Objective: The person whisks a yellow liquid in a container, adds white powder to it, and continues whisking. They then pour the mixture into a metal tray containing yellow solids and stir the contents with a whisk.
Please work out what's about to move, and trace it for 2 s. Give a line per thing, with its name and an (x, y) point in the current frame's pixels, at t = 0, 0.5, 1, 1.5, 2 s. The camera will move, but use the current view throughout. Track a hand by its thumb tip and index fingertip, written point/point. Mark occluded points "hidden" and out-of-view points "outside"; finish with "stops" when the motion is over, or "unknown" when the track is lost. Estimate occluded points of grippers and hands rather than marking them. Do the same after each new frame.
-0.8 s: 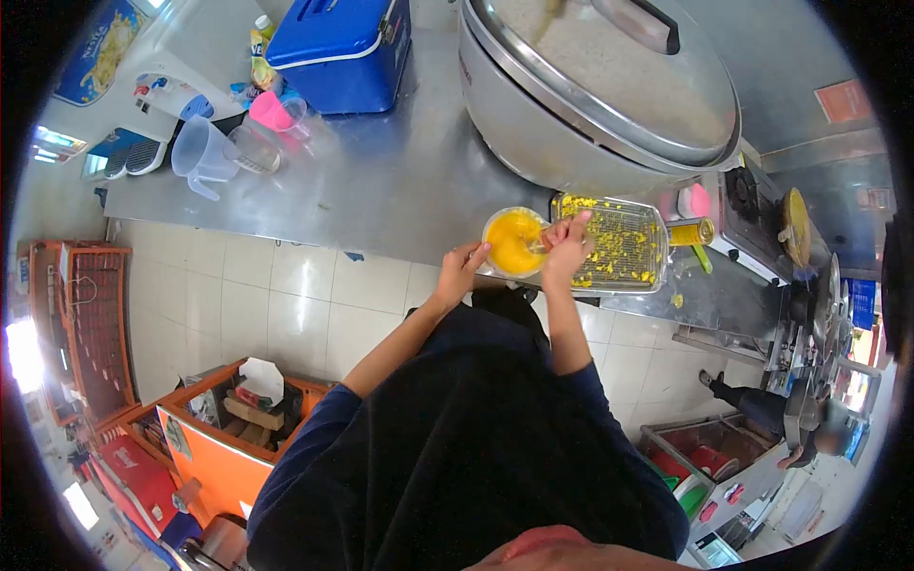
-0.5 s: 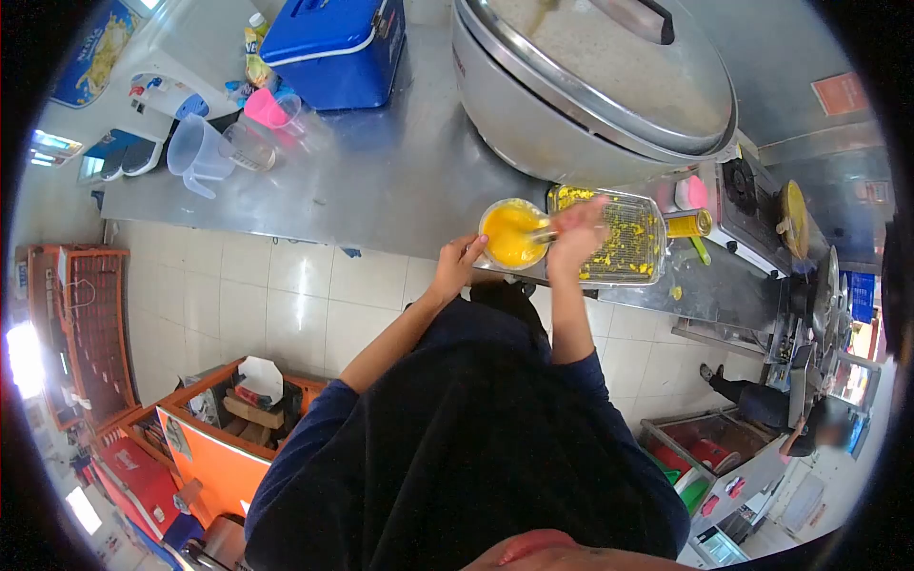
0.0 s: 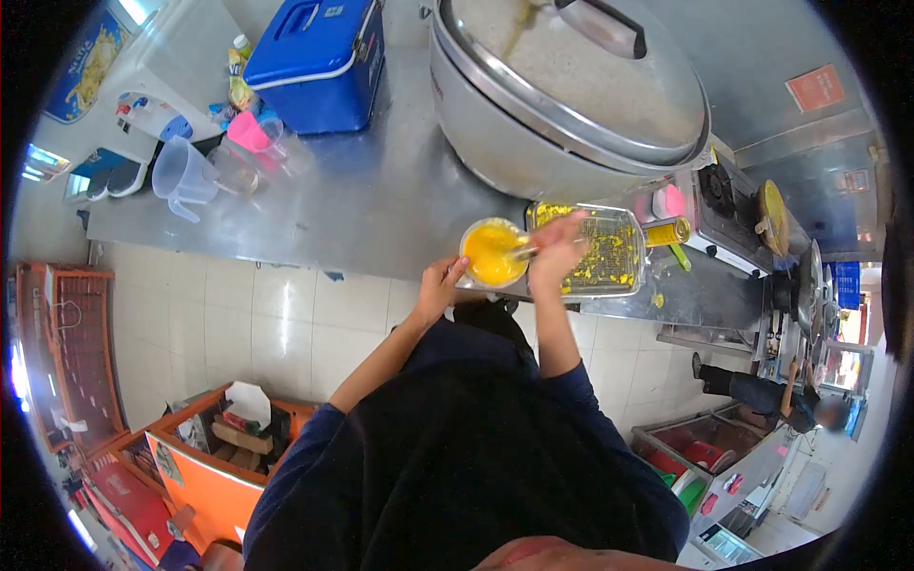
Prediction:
metal whisk with orange handle: (524, 250) (526, 255) (521, 256) (553, 251) (512, 252)
right hand: (577, 213)/(551, 233) (585, 217)/(558, 240) (584, 210)/(556, 240) (680, 202)/(633, 240) (545, 212)/(526, 236)

